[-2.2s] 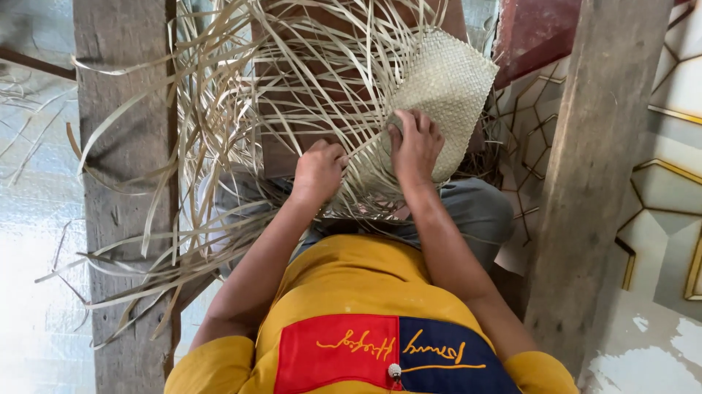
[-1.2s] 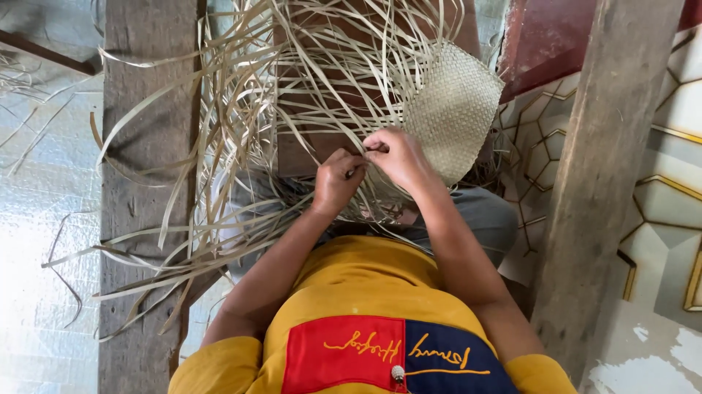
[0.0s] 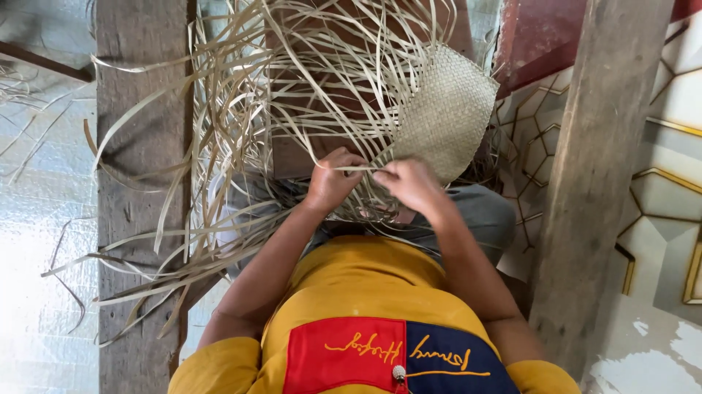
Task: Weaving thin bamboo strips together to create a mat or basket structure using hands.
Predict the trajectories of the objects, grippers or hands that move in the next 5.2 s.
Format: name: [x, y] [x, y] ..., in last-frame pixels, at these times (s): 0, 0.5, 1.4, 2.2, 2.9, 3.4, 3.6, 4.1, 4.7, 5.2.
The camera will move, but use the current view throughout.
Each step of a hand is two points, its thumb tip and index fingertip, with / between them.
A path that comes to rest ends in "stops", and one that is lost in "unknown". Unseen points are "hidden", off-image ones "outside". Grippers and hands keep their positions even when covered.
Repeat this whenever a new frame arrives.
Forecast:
partly woven bamboo mat with loose strips: [426, 123] [429, 123] [434, 110] [439, 116] [434, 124] [428, 124] [433, 126] [425, 128] [426, 119] [431, 118]
left hand: [358, 165]/[366, 162] [366, 169]/[367, 164] [370, 155]/[371, 152] [375, 154]/[377, 157] [371, 158]/[372, 167] [372, 165]/[375, 160] [380, 164]/[374, 168] [377, 162]/[376, 157] [370, 165]/[367, 157] [377, 171]/[376, 173]
right hand: [375, 184]/[382, 188] [380, 183]/[378, 181] [369, 149]/[377, 150] [394, 173]/[404, 183] [383, 171]/[391, 170] [393, 193]/[394, 192] [381, 186]/[388, 184] [371, 173]/[387, 167] [374, 160]/[387, 177] [382, 165]/[394, 168]

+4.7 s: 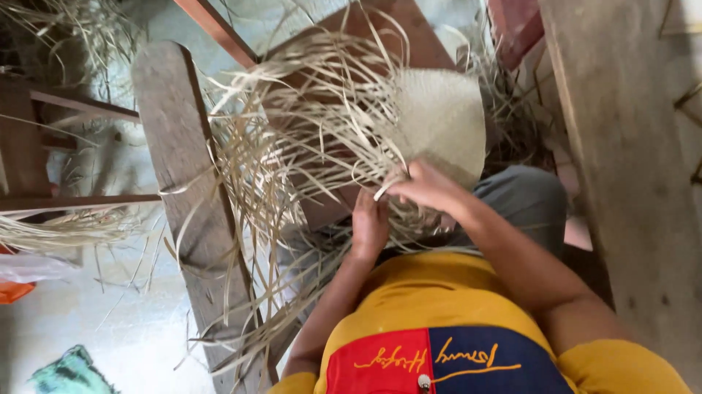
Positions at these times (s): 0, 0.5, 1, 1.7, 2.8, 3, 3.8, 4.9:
partly woven bamboo mat with loose strips: [419, 140] [425, 137] [431, 135] [435, 139] [439, 142] [440, 136] [442, 142] [438, 132]
left hand: [387, 197]/[382, 190] [395, 200]/[395, 201] [397, 194]/[395, 196] [404, 192]/[404, 190] [410, 191]/[405, 188] [410, 193]/[401, 195] [405, 196]/[407, 187] [409, 181]/[400, 185]
right hand: [380, 196]/[399, 205] [393, 196]/[406, 194] [411, 217]/[415, 211] [414, 207]/[425, 211] [400, 188]/[407, 180] [426, 206]/[438, 207] [420, 197]/[432, 212] [414, 186]/[422, 188]

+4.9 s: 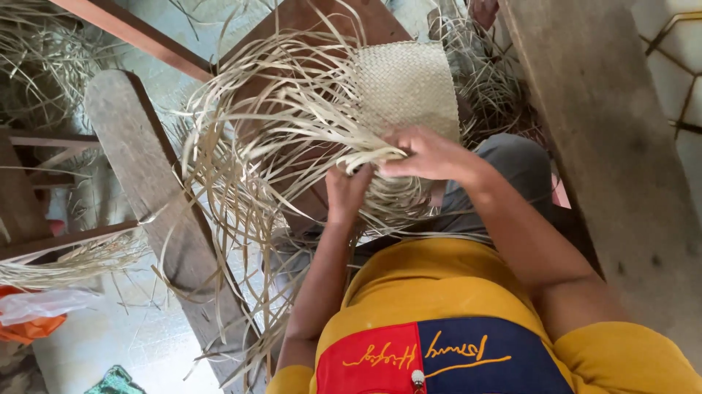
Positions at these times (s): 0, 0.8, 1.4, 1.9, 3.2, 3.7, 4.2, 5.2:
left hand: [378, 168]/[371, 172] [334, 135]/[333, 132] [247, 181]/[223, 168] [347, 197]/[345, 192] [353, 184]/[348, 186] [360, 185]/[355, 190] [360, 177]/[359, 159] [325, 166]/[317, 147]
right hand: [375, 176]/[386, 174] [419, 192]/[425, 191] [469, 137]/[461, 126] [373, 161]/[371, 140] [367, 149]/[359, 148] [370, 150]/[374, 156] [362, 152]/[363, 149] [359, 155]/[364, 159]

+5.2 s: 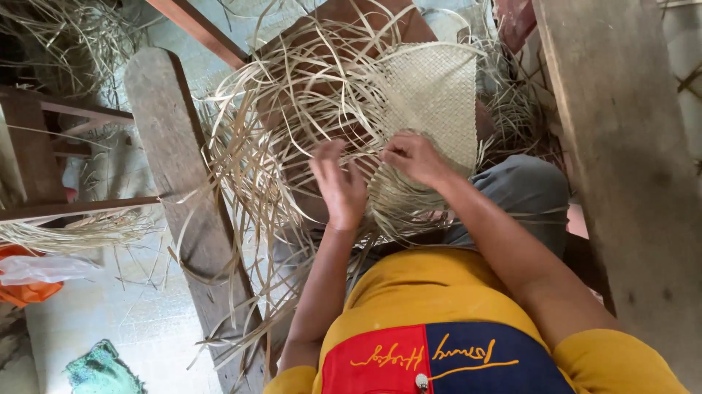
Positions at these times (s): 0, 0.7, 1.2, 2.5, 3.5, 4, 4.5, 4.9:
left hand: [348, 160]/[345, 140] [360, 160]/[366, 160] [252, 176]/[262, 172] [327, 250]/[329, 249] [369, 183]/[368, 183] [364, 185]/[366, 178] [354, 187]/[358, 177] [362, 183]/[367, 177]
right hand: [382, 154]/[385, 158] [381, 158]/[386, 162] [377, 168]/[384, 169] [375, 176]/[379, 173] [380, 163]/[381, 155] [371, 166]/[379, 157] [361, 178]/[362, 175] [357, 171]/[360, 165]

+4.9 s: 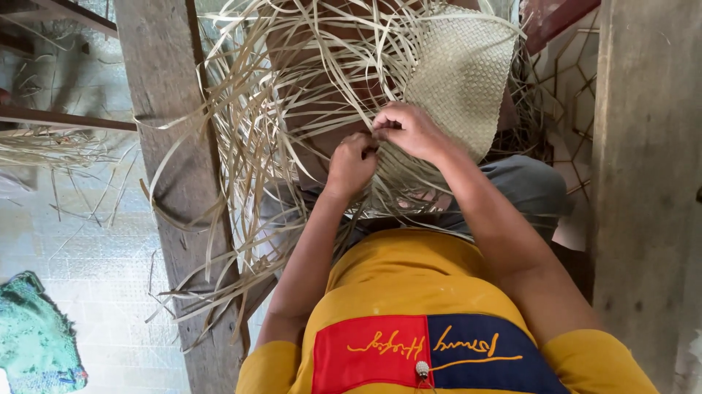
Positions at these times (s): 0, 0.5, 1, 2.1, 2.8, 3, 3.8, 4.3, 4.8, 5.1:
left hand: [371, 153]/[378, 147] [381, 146]/[384, 142] [382, 143]/[386, 140] [392, 149]/[395, 153] [391, 154]/[392, 150] [390, 147]/[394, 147] [394, 146]/[389, 152] [388, 143]/[391, 139] [396, 148]/[396, 141] [397, 153]/[397, 150]
right hand: [370, 138]/[376, 132] [390, 147]/[397, 147] [403, 145]/[407, 139] [398, 129]/[412, 129] [410, 173]/[421, 164] [404, 164]/[409, 156] [398, 140]/[405, 135] [399, 148]/[421, 148] [402, 161]/[420, 162] [410, 168]/[413, 165]

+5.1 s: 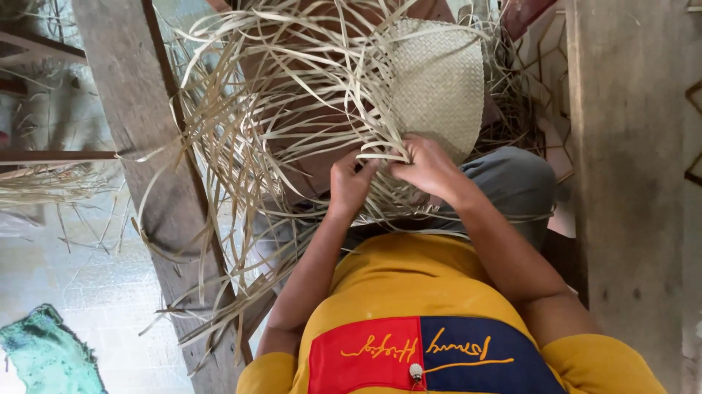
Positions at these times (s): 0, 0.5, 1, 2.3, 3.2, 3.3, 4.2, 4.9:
left hand: [378, 161]/[378, 158] [384, 157]/[379, 159] [375, 156]/[375, 150] [375, 156]/[372, 158] [384, 151]/[378, 155] [380, 138]/[380, 145] [397, 158]/[387, 156] [385, 138]/[376, 161]
right hand: [390, 176]/[394, 172] [381, 151]/[389, 135] [400, 175]/[403, 170] [393, 175]/[398, 169] [371, 140]/[386, 136] [388, 163]/[410, 161] [388, 152]/[393, 147] [372, 132]/[382, 125]

